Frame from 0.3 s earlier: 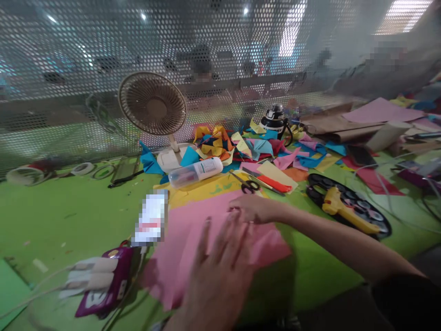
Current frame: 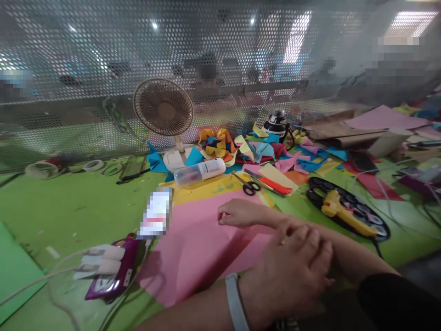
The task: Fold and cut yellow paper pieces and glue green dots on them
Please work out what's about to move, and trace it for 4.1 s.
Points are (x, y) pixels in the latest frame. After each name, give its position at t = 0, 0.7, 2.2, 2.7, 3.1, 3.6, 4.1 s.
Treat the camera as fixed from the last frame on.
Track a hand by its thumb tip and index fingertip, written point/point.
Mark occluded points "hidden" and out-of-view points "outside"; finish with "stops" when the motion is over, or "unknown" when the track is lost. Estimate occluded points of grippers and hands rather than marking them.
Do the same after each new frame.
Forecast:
pink paper sheet: (215, 244) (219, 245) (232, 236) (253, 252) (242, 256) (219, 231) (215, 228)
left hand: (335, 277)/(334, 243) (337, 281)/(350, 264) (222, 270)/(219, 272) (209, 275)/(222, 264) unknown
right hand: (219, 224)/(219, 223) (224, 229)/(222, 228) (261, 226)/(254, 226) (270, 237)/(252, 230) (276, 245)/(262, 244) (263, 225)/(262, 211) (242, 258)/(231, 232)

